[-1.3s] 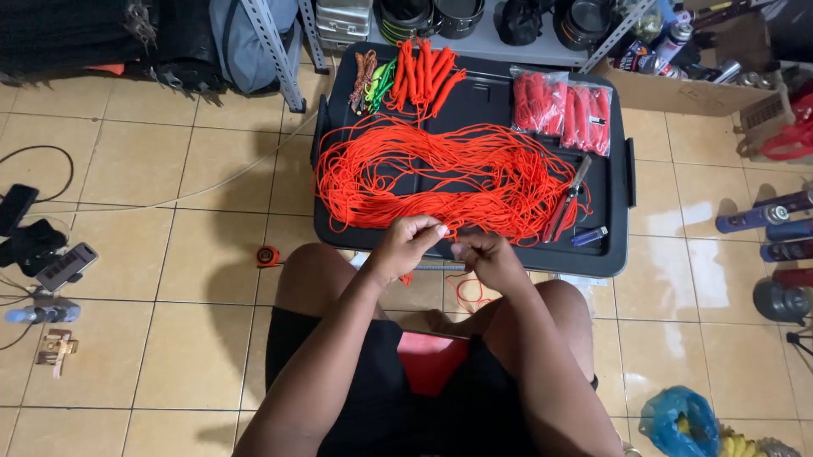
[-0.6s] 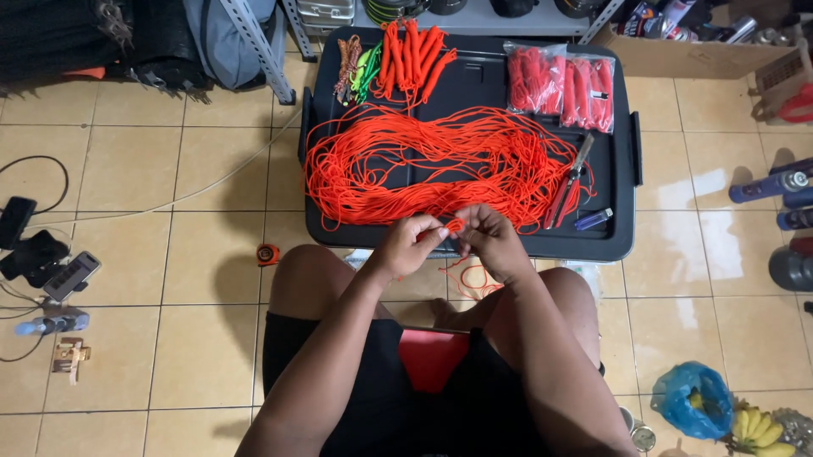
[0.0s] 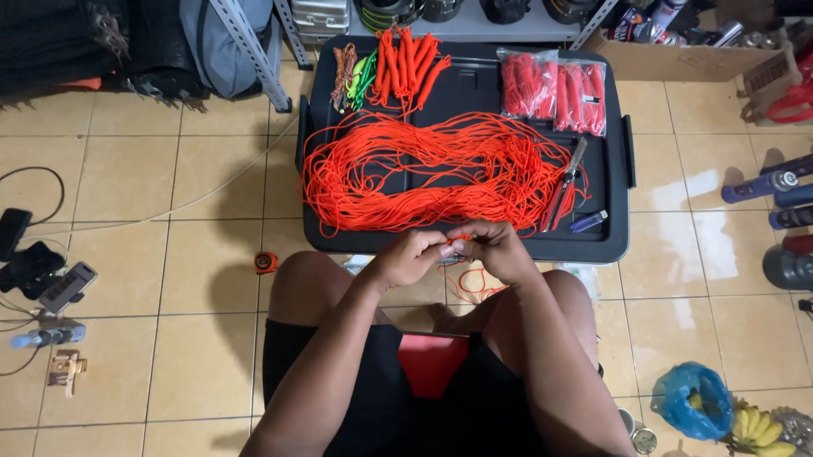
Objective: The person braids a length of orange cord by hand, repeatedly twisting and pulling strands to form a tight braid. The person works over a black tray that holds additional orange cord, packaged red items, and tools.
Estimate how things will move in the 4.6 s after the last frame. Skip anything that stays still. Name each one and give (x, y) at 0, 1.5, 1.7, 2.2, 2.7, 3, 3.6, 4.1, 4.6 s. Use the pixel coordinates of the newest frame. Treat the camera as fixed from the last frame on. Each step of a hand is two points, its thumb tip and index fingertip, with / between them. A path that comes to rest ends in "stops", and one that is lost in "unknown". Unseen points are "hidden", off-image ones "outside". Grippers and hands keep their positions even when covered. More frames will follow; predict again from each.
small orange cord bundle: (451, 240) (434, 244) (428, 247) (423, 244) (439, 231) (434, 235) (427, 228) (433, 226) (437, 234)
left hand: (449, 250)/(450, 257) (435, 224)/(442, 239) (429, 219)/(439, 235) (431, 215)/(440, 229) (436, 211)/(445, 222) (434, 211)/(443, 225) (434, 220)/(434, 238) (440, 225)/(439, 242) (446, 231)/(442, 246)
right hand: (445, 248)/(443, 234) (448, 241)/(449, 236) (446, 239)/(448, 237) (445, 220)/(443, 218) (445, 217)/(446, 213) (446, 213)/(449, 210) (452, 219)/(456, 212) (442, 228)/(446, 219) (445, 224)/(445, 220)

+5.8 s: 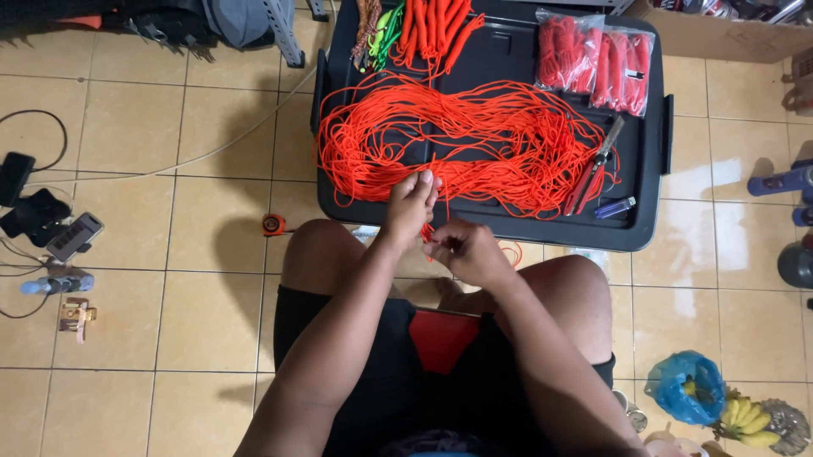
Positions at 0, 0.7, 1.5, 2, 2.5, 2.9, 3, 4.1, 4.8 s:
small orange cord bundle: (428, 232) (428, 236) (446, 220) (460, 212) (466, 215) (458, 226) (461, 219) (447, 227) (469, 224)
left hand: (428, 171)/(441, 184) (435, 173)/(450, 185) (453, 188)/(458, 200) (461, 199)/(464, 220) (468, 207)/(465, 227) (468, 209)/(473, 221) (466, 214)/(470, 226) (454, 193)/(462, 208) (462, 228)/(457, 246)
right hand: (427, 252)/(430, 243) (428, 263)/(424, 257) (455, 205)/(459, 207) (460, 217)/(458, 194) (472, 214)/(463, 202) (475, 205)/(471, 202) (482, 201)/(480, 200) (470, 220)/(474, 216) (470, 240)/(474, 199)

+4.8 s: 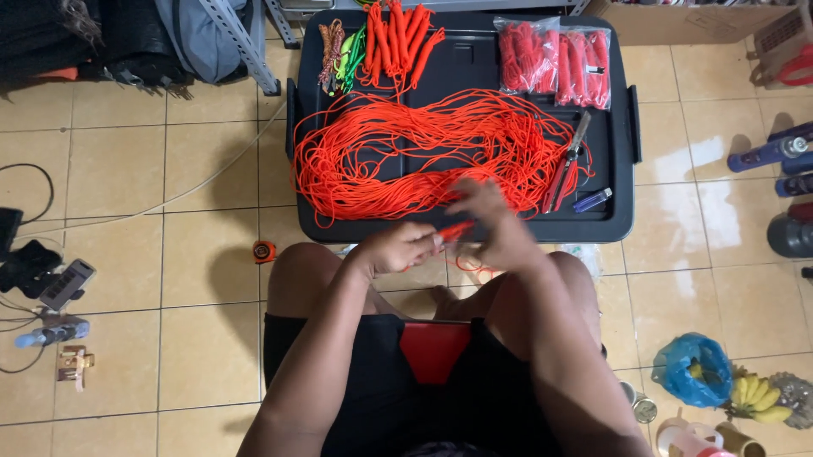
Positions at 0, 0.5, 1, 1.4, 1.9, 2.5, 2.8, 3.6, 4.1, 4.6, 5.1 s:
small orange cord bundle: (448, 234) (439, 240) (429, 237) (413, 239) (420, 269) (420, 255) (425, 232) (435, 238) (445, 262) (427, 228) (443, 234)
left hand: (442, 238)/(439, 256) (432, 246)/(430, 262) (424, 241)/(425, 256) (393, 231)/(399, 208) (436, 211)/(445, 238) (448, 228)/(447, 245) (434, 221)/(438, 234) (432, 241)/(434, 252) (442, 264)/(437, 271) (429, 232)/(429, 240) (442, 241)/(450, 249)
right hand: (448, 250)/(447, 210) (447, 240)/(440, 232) (446, 231)/(441, 223) (450, 237)/(447, 230) (430, 251)/(432, 252) (441, 242)/(434, 231) (454, 235)/(450, 224) (445, 249)/(448, 248) (444, 250)/(445, 249) (438, 254)/(437, 251) (453, 233)/(443, 218)

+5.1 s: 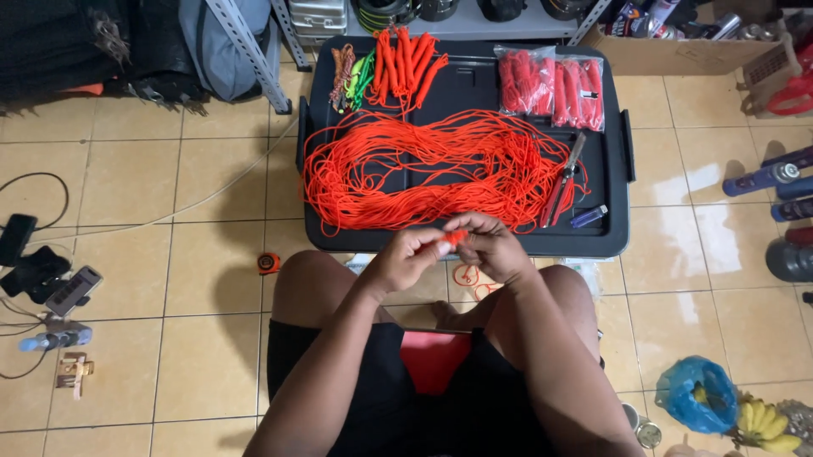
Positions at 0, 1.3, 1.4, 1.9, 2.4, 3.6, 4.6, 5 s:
small orange cord bundle: (447, 240) (446, 256) (451, 257) (439, 224) (446, 219) (437, 219) (439, 235) (455, 257)
left hand: (446, 245)/(453, 254) (443, 260)/(446, 266) (447, 260)/(453, 265) (446, 227)/(447, 224) (448, 223)/(449, 215) (437, 220)/(441, 229) (436, 238)/(438, 240) (452, 257)/(458, 260)
right hand: (457, 240)/(447, 226) (449, 250)/(447, 243) (453, 240)/(452, 239) (455, 217)/(455, 223) (461, 208)/(460, 220) (447, 222)/(449, 229) (449, 255)/(447, 255) (456, 241)/(452, 230)

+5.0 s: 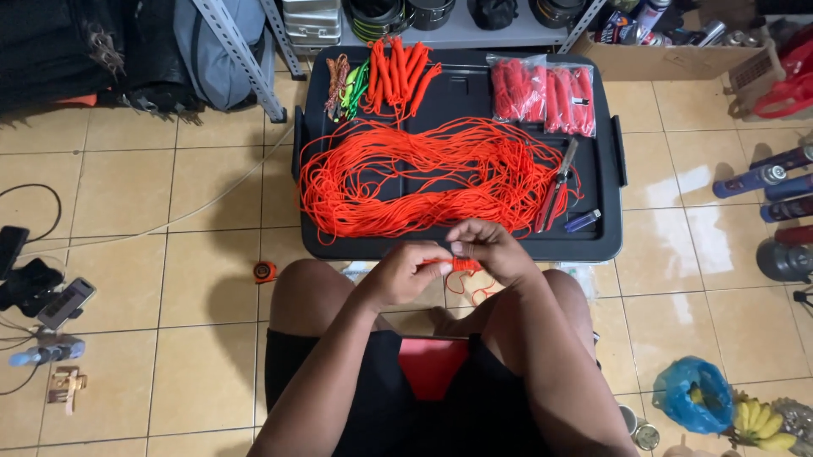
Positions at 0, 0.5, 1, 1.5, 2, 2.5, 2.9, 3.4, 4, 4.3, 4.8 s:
small orange cord bundle: (451, 264) (445, 229) (421, 223) (442, 257) (435, 249) (437, 228) (437, 235) (429, 228) (447, 261) (431, 236) (445, 240)
left hand: (449, 264)/(454, 267) (440, 236)/(446, 242) (422, 224)/(425, 224) (434, 258)/(443, 261) (431, 250)/(432, 251) (434, 231)/(439, 234) (437, 236)/(441, 252) (430, 228)/(435, 236) (440, 265)/(447, 270) (426, 243)/(429, 245) (435, 247)/(443, 249)
right hand: (452, 248)/(447, 237) (446, 230)/(447, 233) (438, 241)/(442, 247) (444, 252)/(442, 255) (442, 256)/(440, 256) (439, 236)/(438, 231) (429, 232)/(435, 236) (440, 237)/(441, 239) (446, 245)/(446, 247) (437, 263)/(436, 264) (449, 243)/(443, 227)

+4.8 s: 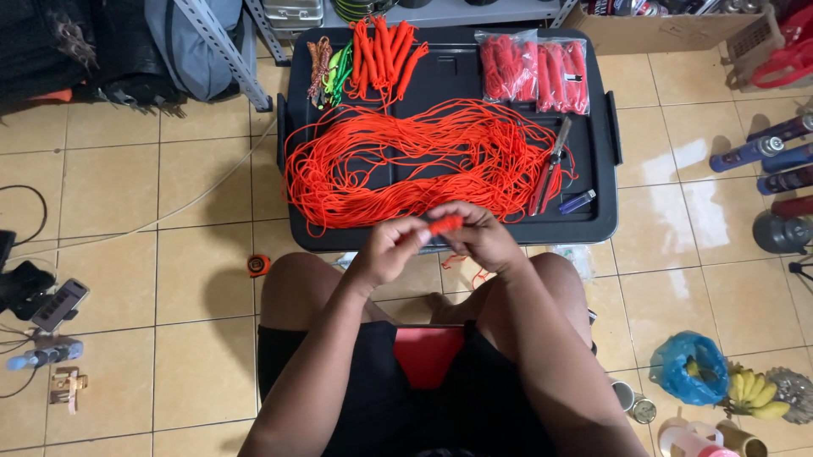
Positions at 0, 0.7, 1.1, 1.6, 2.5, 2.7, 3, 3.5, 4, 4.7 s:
small orange cord bundle: (436, 227) (430, 226) (432, 226) (415, 220) (429, 224) (423, 222) (416, 211) (443, 263) (417, 230) (432, 220)
left hand: (426, 235)/(434, 237) (431, 222)/(433, 231) (434, 226)/(434, 233) (417, 215)/(420, 221) (430, 224)/(434, 231) (425, 218)/(428, 223) (416, 214)/(421, 219) (434, 268)/(438, 272) (411, 236)/(414, 237) (430, 228)/(436, 230)
right hand: (441, 230)/(434, 214) (430, 224)/(435, 226) (439, 221)/(441, 229) (431, 242)/(429, 238) (437, 208)/(437, 221) (436, 206)/(434, 218) (431, 221)/(430, 226) (440, 235)/(441, 234) (432, 258)/(430, 256) (437, 227)/(438, 223)

